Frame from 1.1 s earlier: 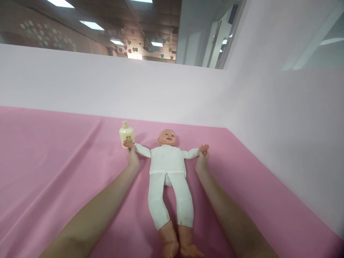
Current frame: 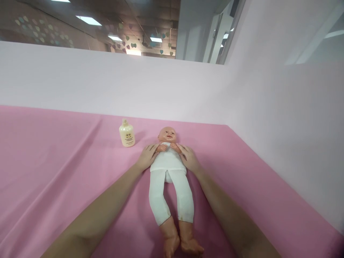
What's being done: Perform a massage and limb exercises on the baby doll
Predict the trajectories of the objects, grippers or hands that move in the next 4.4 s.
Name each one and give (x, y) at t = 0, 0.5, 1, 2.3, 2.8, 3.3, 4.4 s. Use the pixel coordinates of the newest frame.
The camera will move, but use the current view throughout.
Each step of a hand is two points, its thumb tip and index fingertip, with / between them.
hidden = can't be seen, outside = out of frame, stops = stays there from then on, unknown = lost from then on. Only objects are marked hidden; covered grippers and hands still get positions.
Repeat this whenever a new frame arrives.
left hand: (159, 152)/(161, 144) (140, 141)/(138, 138) (136, 142)/(135, 140) (152, 146)/(150, 140) (138, 141)/(135, 138) (156, 149)/(155, 142) (154, 146)/(152, 140)
right hand: (180, 153)/(176, 143) (194, 145)/(199, 137) (199, 146)/(203, 140) (191, 146)/(194, 136) (197, 145)/(203, 136) (183, 151)/(181, 142) (185, 148)/(187, 139)

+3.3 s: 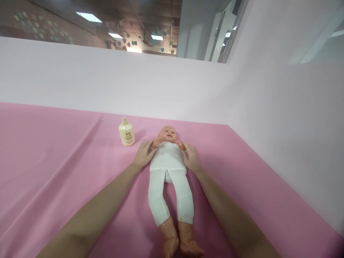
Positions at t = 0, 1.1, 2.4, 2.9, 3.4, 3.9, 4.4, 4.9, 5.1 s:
left hand: (156, 148)/(155, 141) (153, 146)/(152, 139) (145, 142)/(143, 137) (149, 143)/(147, 137) (152, 145)/(150, 139) (141, 141)/(139, 136) (158, 149)/(159, 142) (139, 140)/(138, 137) (150, 143)/(148, 138)
right hand: (183, 151)/(181, 141) (186, 148)/(187, 139) (194, 146)/(199, 137) (190, 146)/(194, 136) (186, 149)/(186, 139) (197, 145)/(202, 137) (182, 152)/(179, 142) (197, 144)/(201, 137) (188, 147)/(190, 137)

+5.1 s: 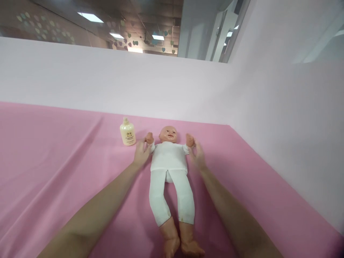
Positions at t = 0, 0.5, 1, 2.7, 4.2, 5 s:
left hand: (151, 143)/(149, 137) (152, 144)/(151, 138) (158, 149)/(158, 142) (140, 140)/(137, 134) (146, 139)/(142, 132) (153, 143)/(152, 135)
right hand: (189, 147)/(191, 137) (192, 145)/(195, 136) (184, 149)/(185, 140) (198, 145)/(203, 137) (195, 143)/(198, 137) (188, 146)/(189, 139)

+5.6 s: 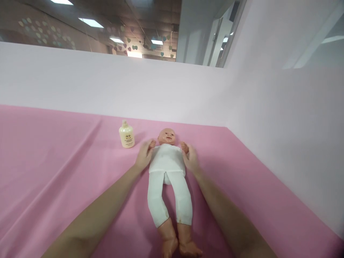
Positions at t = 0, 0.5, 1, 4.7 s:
right hand: (182, 150)/(182, 142) (201, 145)/(204, 141) (178, 152)/(177, 144) (182, 135)/(182, 134)

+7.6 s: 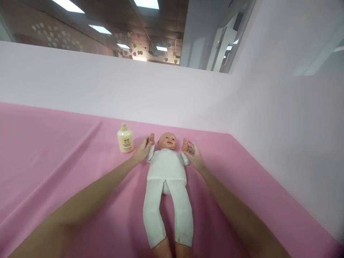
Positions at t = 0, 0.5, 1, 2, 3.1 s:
left hand: (154, 142)/(154, 140) (154, 138)/(155, 138) (154, 158)/(156, 151) (152, 166)/(156, 160) (154, 155)/(155, 149)
right hand: (184, 151)/(187, 141) (184, 146)/(189, 138) (183, 164)/(181, 152) (184, 170)/(180, 161) (184, 161)/(184, 150)

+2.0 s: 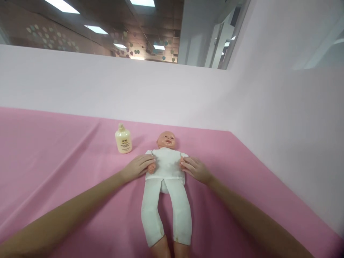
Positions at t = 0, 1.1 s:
left hand: (150, 165)/(154, 159) (152, 155)/(153, 148)
right hand: (183, 168)/(179, 160) (183, 160)/(182, 148)

